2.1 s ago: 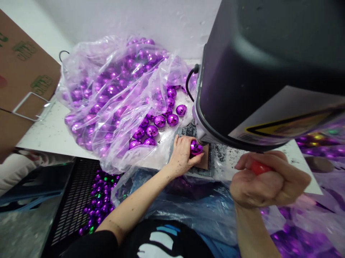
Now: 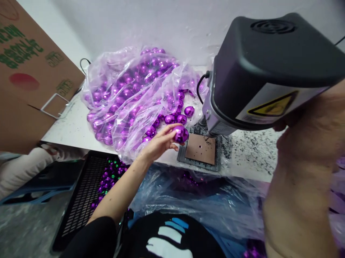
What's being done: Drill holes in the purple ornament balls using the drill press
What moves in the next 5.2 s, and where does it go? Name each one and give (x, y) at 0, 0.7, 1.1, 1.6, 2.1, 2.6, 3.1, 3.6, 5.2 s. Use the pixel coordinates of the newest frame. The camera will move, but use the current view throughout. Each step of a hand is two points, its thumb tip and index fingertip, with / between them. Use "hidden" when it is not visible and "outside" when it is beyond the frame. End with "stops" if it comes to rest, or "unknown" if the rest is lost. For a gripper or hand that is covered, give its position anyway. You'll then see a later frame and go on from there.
drill press lever with red handle: hidden hidden hidden hidden hidden hidden (274, 147) (264, 151) hidden
purple ornament ball: (181, 135) (190, 142) (187, 145) (192, 141) (201, 144) (203, 145) (204, 145) (204, 146) (185, 189)
left hand: (177, 131)/(181, 125) (191, 140)/(193, 134) (187, 142)/(190, 136) (198, 143)/(193, 133) (205, 149)/(203, 135) (209, 148)/(205, 138) (209, 149)/(205, 138) (209, 149)/(205, 139) (176, 135)/(173, 132)
right hand: (336, 68)/(293, 99) (324, 71)/(291, 102) (328, 65)/(295, 96) (333, 55)/(299, 93) unknown

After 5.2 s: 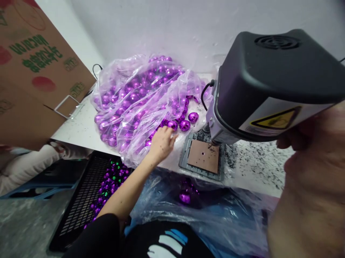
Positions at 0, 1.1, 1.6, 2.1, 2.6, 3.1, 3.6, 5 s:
drill press lever with red handle: hidden (309, 119) (307, 122) (304, 125) (302, 127) hidden hidden (266, 161)
purple ornament ball: hidden (191, 152) (181, 155) (182, 162) (192, 157) (194, 146) (205, 152) (207, 151)
left hand: (179, 140)/(176, 137) (184, 144)/(193, 141) (179, 142)/(192, 149) (181, 159)/(190, 153) (198, 165)/(193, 147) (198, 145)/(196, 141) (210, 159)/(208, 145) (210, 156)/(207, 145)
right hand: (328, 106)/(292, 125) (337, 105)/(295, 127) unknown

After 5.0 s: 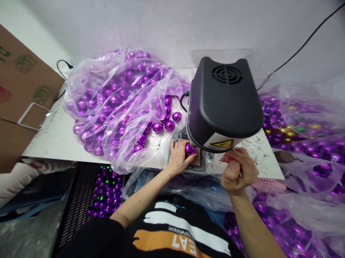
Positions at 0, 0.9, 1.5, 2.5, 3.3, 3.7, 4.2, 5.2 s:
drill press lever with red handle: (229, 159) (221, 159) hidden hidden hidden hidden (234, 159) (226, 161)
purple ornament ball: (190, 149) (190, 149) (183, 168) hidden hidden hidden hidden hidden
purple ornament ball: (158, 127) (158, 127) (158, 127) (172, 146) (186, 148) (190, 150) stops
left hand: (193, 153)/(190, 144) (194, 153)/(190, 142) (187, 173)/(186, 157) (169, 139)/(175, 139) (189, 153)/(186, 142) (194, 153)/(191, 144) stops
right hand: (225, 162)/(224, 153) (219, 165)/(220, 153) (263, 105)/(245, 128) (259, 103)/(247, 126) (266, 103)/(248, 124) (266, 104)/(248, 125) (233, 156)/(226, 153) (221, 169)/(224, 153)

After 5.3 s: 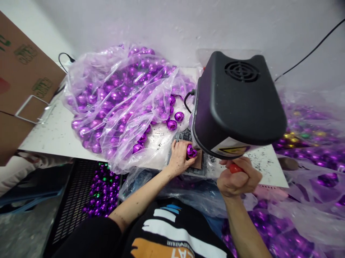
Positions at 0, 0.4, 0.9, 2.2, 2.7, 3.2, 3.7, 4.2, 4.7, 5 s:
drill press lever with red handle: (234, 168) (259, 147) hidden hidden hidden hidden (238, 167) (235, 169) (233, 168) (245, 164)
purple ornament ball: (192, 151) (189, 156) (168, 185) hidden hidden hidden hidden hidden hidden hidden
purple ornament ball: (172, 125) (172, 125) (172, 125) (184, 148) (189, 151) (191, 151) (190, 152) (190, 153) (191, 152) (191, 150)
left hand: (193, 156)/(193, 145) (192, 161)/(191, 149) (177, 132)/(174, 127) (186, 154)/(185, 142) (193, 157)/(192, 146) (196, 157)/(194, 148) (197, 157)/(194, 151) (197, 156)/(194, 149) stops
right hand: (230, 175)/(231, 158) (277, 134)/(248, 140) (274, 127)/(255, 145) unknown

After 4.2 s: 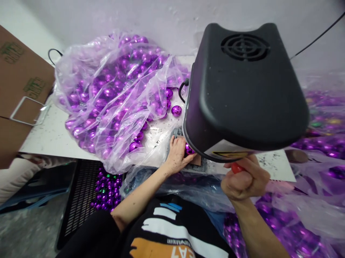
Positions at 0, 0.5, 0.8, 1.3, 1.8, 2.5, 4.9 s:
drill press lever with red handle: (237, 168) (234, 166) (248, 164) hidden hidden hidden hidden
purple ornament ball: (189, 149) (190, 148) (191, 147) (167, 174) hidden hidden hidden
purple ornament ball: (176, 111) (176, 111) (176, 111) (176, 111) (177, 109) (174, 149) (163, 147)
left hand: (196, 153)/(193, 146) (196, 153)/(193, 144) (195, 153)/(194, 144) (176, 174)/(172, 151) (180, 113)/(179, 104) (177, 152)/(177, 142) (156, 141)/(168, 142)
right hand: (234, 168)/(226, 158) (224, 170)/(223, 155) (249, 163)/(237, 151) (286, 129)/(257, 149) (280, 127)/(258, 145) (292, 121)/(260, 142) (304, 110)/(264, 139)

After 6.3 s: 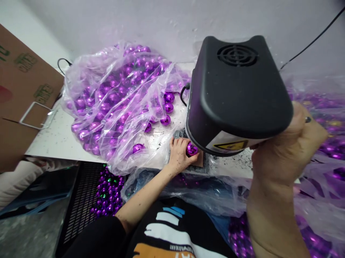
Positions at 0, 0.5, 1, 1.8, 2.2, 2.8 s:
drill press lever with red handle: hidden (243, 164) (238, 166) (265, 142) (264, 141) (262, 139)
purple ornament ball: (192, 149) (192, 149) (192, 149) (192, 150) (168, 183) hidden
purple ornament ball: (139, 149) (139, 149) (139, 149) (139, 149) (139, 149) (144, 135)
left hand: (198, 154)/(192, 143) (199, 155)/(193, 144) (198, 155)/(193, 145) (197, 154)/(193, 145) (177, 195)/(173, 172) (151, 144)/(147, 131)
right hand: (297, 105)/(265, 136) (242, 163)/(232, 155) (230, 170)/(229, 156) (282, 137)/(246, 137) unknown

